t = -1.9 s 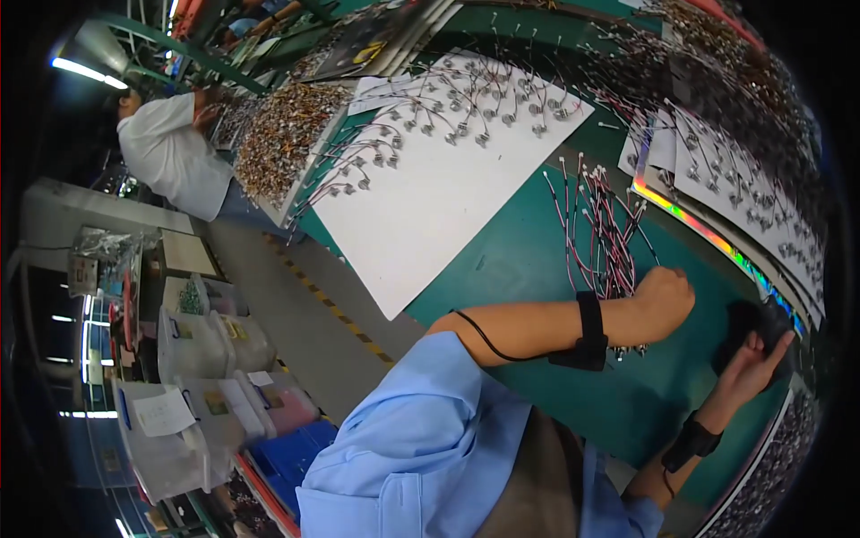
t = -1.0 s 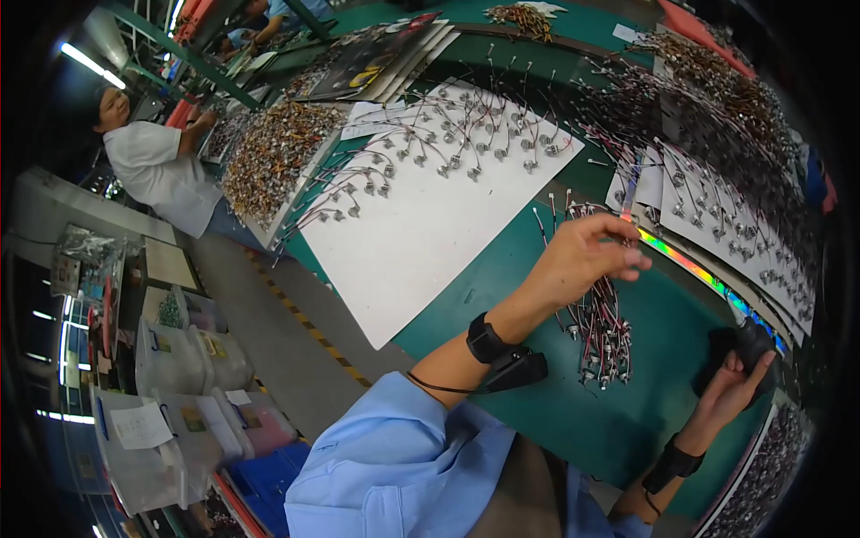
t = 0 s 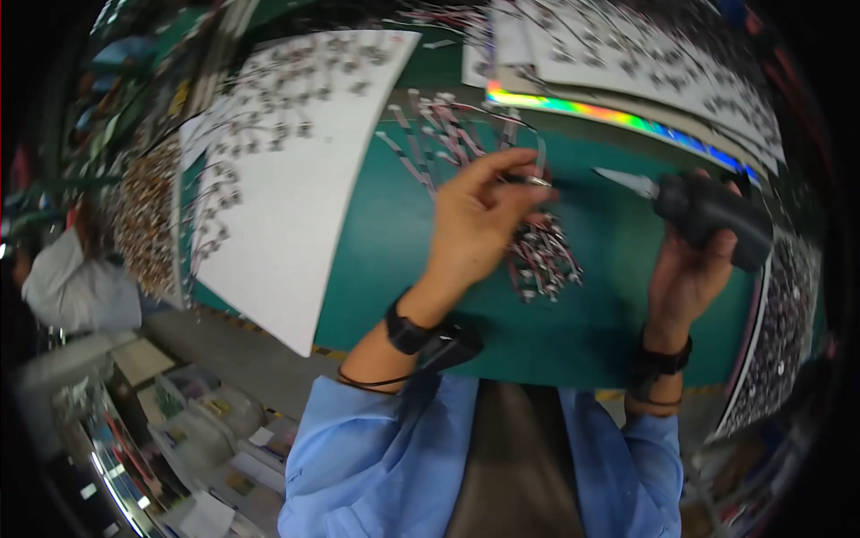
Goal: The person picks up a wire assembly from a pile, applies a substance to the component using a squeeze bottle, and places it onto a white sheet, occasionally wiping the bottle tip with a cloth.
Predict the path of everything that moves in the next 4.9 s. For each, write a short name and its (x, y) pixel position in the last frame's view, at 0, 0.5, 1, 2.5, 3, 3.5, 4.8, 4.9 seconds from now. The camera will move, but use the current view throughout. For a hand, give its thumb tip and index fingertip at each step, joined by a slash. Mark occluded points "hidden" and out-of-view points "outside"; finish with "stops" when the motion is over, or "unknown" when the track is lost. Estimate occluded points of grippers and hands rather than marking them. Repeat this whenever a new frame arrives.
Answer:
black squeeze bottle: (705, 215) (695, 247) (692, 250) (695, 248) (697, 248) (696, 243) (720, 209) (721, 208)
wire assembly with metal component: (537, 179) (547, 197) (548, 197) hidden (548, 195) (545, 193) (369, 90) (369, 90)
left hand: (537, 199)/(534, 160) (539, 211)/(543, 193) (537, 209)/(542, 190) unknown
right hand: (729, 238)/(722, 185) (690, 275)/(711, 195) (670, 275)/(714, 198) (673, 275)/(717, 198) (673, 272)/(719, 201) (671, 258)/(718, 195) (729, 198)/(722, 200) (731, 200)/(725, 200)

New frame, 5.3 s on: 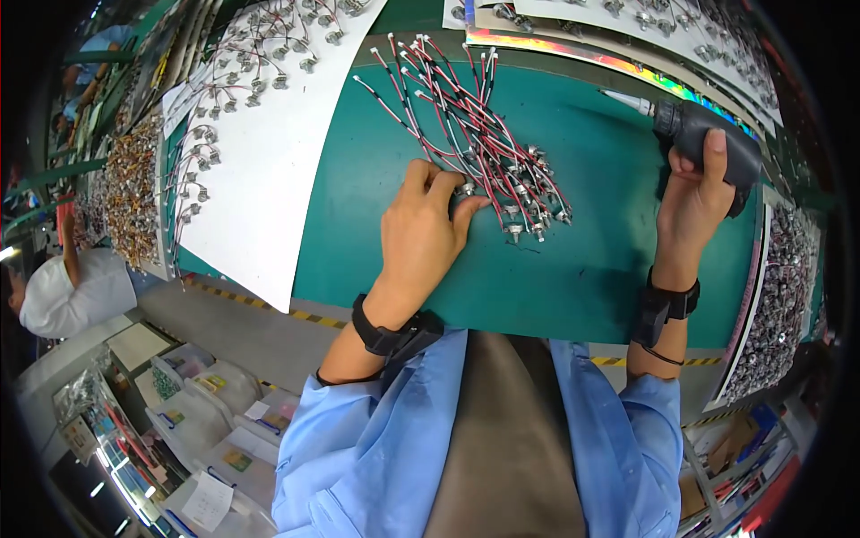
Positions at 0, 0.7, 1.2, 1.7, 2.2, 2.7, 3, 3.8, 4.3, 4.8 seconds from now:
black squeeze bottle: (708, 141) (715, 136) (675, 167) (652, 184) (652, 181) (653, 181) (655, 183) (657, 179) (690, 132) (683, 123)
wire assembly with metal component: (465, 188) (399, 134) (476, 136) (482, 142) (481, 140) (481, 138) (480, 136) (480, 131) (388, 150) (211, 146)
left hand: (472, 204)/(455, 187) (388, 139)/(400, 118) (475, 150)/(478, 129) (479, 157)/(480, 133) (480, 159)/(481, 135) (479, 160)/(478, 134) (479, 160)/(478, 134) (477, 158)/(478, 134) (423, 168)/(425, 137) (222, 143)/(216, 143)
right hand: (720, 133)/(714, 134) (734, 141)/(722, 132) (679, 187)/(686, 113) (629, 213)/(675, 128) (624, 213)/(673, 127) (622, 217)/(673, 129) (622, 219)/(679, 129) (633, 208)/(677, 128) (708, 132)/(693, 129) (698, 121)/(683, 117)

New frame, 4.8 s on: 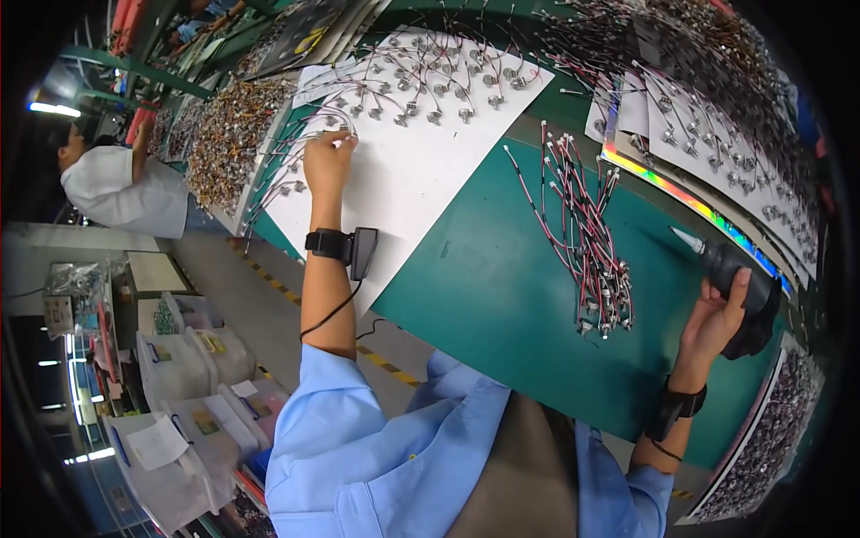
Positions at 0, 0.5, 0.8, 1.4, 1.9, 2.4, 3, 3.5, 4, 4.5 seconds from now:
black squeeze bottle: (735, 273) (734, 275) (740, 280) (734, 276) (738, 277) (743, 279) (724, 308) (714, 312) stops
wire assembly with metal component: hidden hidden (585, 326) (584, 324) (493, 247) (539, 139) (605, 245) (611, 255) stops
left hand: (354, 141)/(347, 138) (363, 143)/(353, 139) (474, 204)/(464, 188) (584, 330)/(569, 303) (503, 256)/(501, 232) (503, 158)/(532, 114) (595, 254)/(599, 236) (595, 262)/(603, 247) stops
right hand: (747, 273)/(737, 268) (746, 273)/(735, 268) (752, 277)/(742, 272) (753, 277)/(746, 272) (754, 278)/(746, 273) (761, 282)/(753, 275) (731, 325)/(739, 273) (705, 331)/(731, 275) stops

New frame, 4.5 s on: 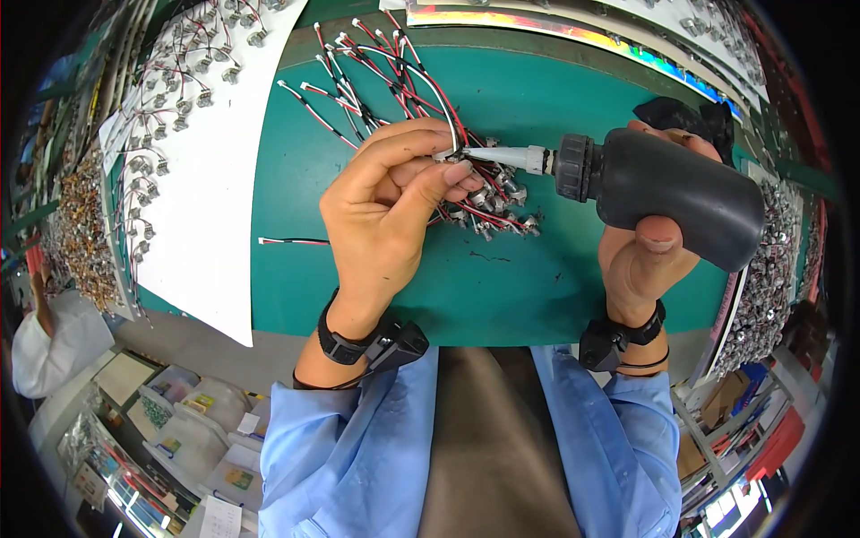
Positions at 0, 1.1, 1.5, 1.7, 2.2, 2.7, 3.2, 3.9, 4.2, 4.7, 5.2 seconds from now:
black squeeze bottle: (671, 191) (675, 193) (682, 143) (682, 106) (682, 107) (683, 108) (688, 121) (690, 111) (695, 112) (708, 121) (689, 147)
wire assembly with metal component: (451, 153) (452, 154) (444, 144) (431, 144) (120, 179) (171, 149) stops
wire assembly with metal component: hidden hidden hidden hidden hidden hidden hidden (463, 223) (382, 211) (336, 105) (427, 134)
left hand: (445, 170)/(445, 144) (446, 171)/(442, 138) (445, 158)/(440, 128) (427, 156)/(426, 121) (129, 175)/(123, 175) (178, 152)/(167, 151) (395, 236)/(368, 213) (479, 229)/(468, 206) (384, 219)/(367, 190) (319, 115)/(322, 110) (423, 150)/(419, 119)
right hand: (656, 238)/(682, 120) (659, 238)/(686, 122) (687, 161)/(685, 104) (710, 112)/(694, 101) (711, 109)/(690, 95) (707, 106)/(688, 93) (712, 116)/(695, 101) (715, 109)/(702, 109) (726, 119)/(712, 113) (738, 130)/(722, 114) (713, 165)/(686, 108)

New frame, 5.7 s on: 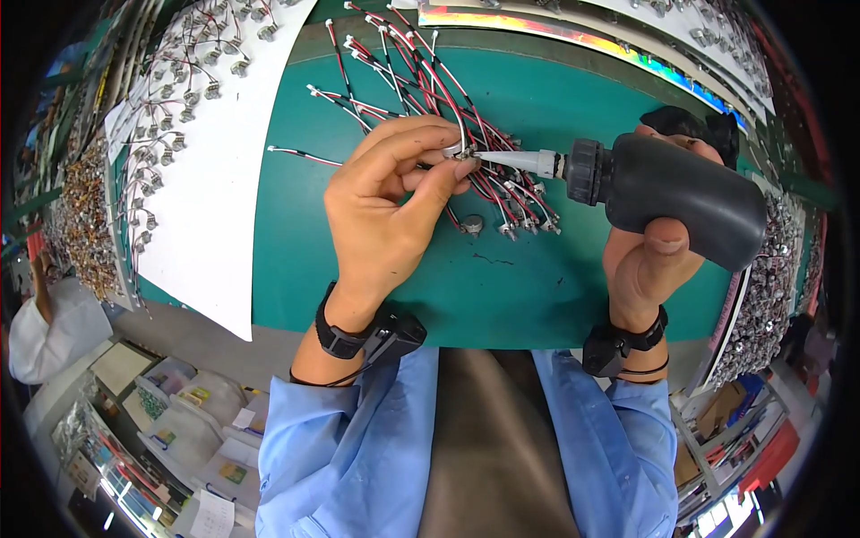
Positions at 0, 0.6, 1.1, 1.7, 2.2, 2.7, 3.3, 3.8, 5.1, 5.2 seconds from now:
black squeeze bottle: (677, 195) (669, 211) (672, 211) (675, 212) (669, 200) (705, 130) (697, 126) (699, 123) (700, 133) (700, 131)
wire assembly with metal component: (461, 151) (461, 152) (461, 151) (461, 152) (459, 149) (241, 126) (204, 125) stops
wire assembly with metal component: (472, 225) (472, 225) (472, 225) (472, 225) (472, 225) (472, 225) (472, 225) (472, 225) (423, 109) (424, 110)
left hand: (451, 166)/(452, 135) (450, 166)/(456, 138) (451, 168)/(454, 138) (450, 169)/(455, 137) (447, 164)/(453, 137) (251, 151)/(231, 131) (208, 124)/(198, 124) (409, 212)/(395, 191) (431, 103)/(431, 111) (434, 106)/(432, 114)
right hand: (671, 242)/(688, 127) (637, 260)/(689, 136) unknown

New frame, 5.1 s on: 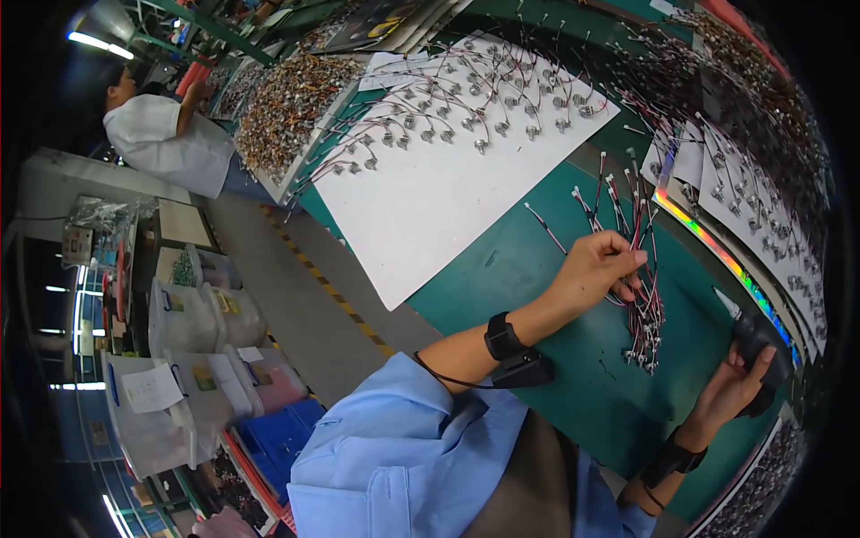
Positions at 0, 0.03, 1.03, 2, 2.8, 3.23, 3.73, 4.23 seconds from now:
black squeeze bottle: (759, 344) (759, 343) (748, 344) (725, 369) stops
wire assembly with metal component: (634, 256) (634, 256) (646, 282) (641, 290) (640, 291) (640, 291) (641, 290) hidden
left hand: (640, 255)/(633, 258) (640, 257)/(633, 261) (649, 289)/(654, 280) (632, 294)/(640, 281) stops
right hand: (772, 349)/(761, 343) (772, 348)/(760, 344) (756, 344)/(746, 336) (710, 382)/(752, 341) (684, 402)/(746, 345) (687, 402)/(748, 347) unknown

